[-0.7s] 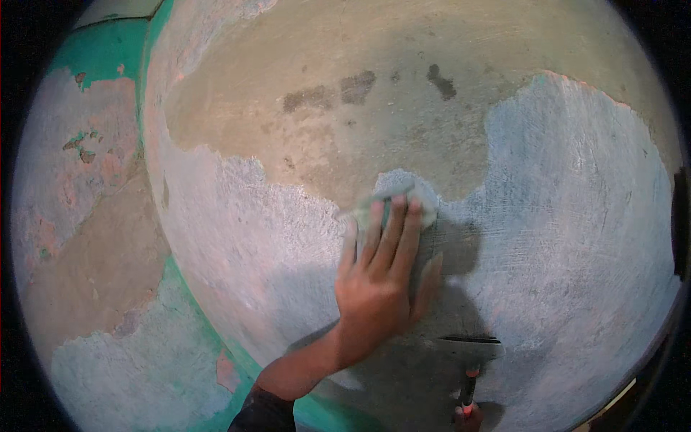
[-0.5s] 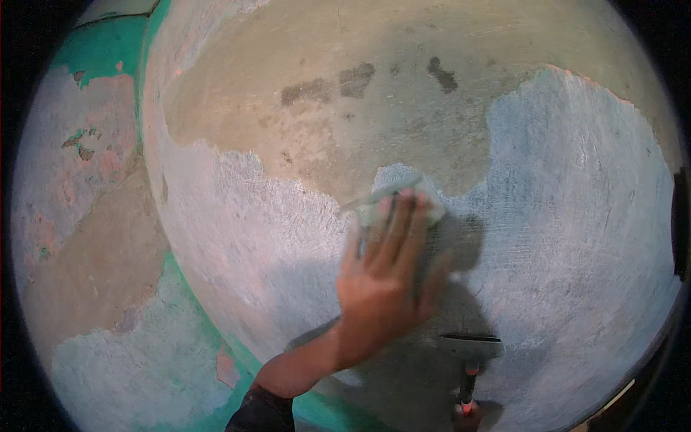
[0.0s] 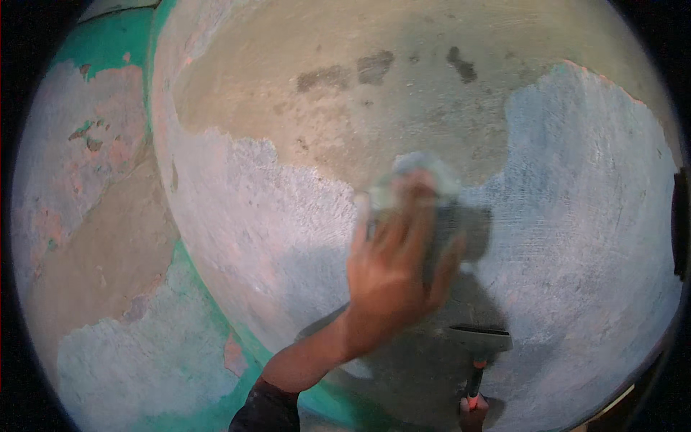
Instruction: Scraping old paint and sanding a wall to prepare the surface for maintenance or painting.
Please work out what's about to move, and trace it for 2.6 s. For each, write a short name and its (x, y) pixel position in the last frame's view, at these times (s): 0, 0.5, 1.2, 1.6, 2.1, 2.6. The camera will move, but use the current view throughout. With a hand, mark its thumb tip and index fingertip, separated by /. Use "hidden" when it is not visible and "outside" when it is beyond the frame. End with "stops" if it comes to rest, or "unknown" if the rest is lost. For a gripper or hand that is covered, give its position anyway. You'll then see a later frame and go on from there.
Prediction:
pale green sandpaper piece: (412, 189) (378, 233) (247, 163) (257, 166) (240, 153) (221, 157)
paint scraper with red and black handle: (478, 352) (484, 348) (492, 349) (490, 347) (490, 344) (485, 346)
left hand: (455, 249)/(429, 185) (412, 266)/(391, 216) (277, 170)/(250, 156) (274, 173)/(247, 157) (249, 156)/(232, 147) (245, 160)/(229, 156)
right hand: (465, 399)/(472, 408) (471, 397)/(477, 406) (471, 400)/(475, 409) (479, 393)/(478, 402) (470, 388)/(475, 399) (470, 396)/(478, 408)

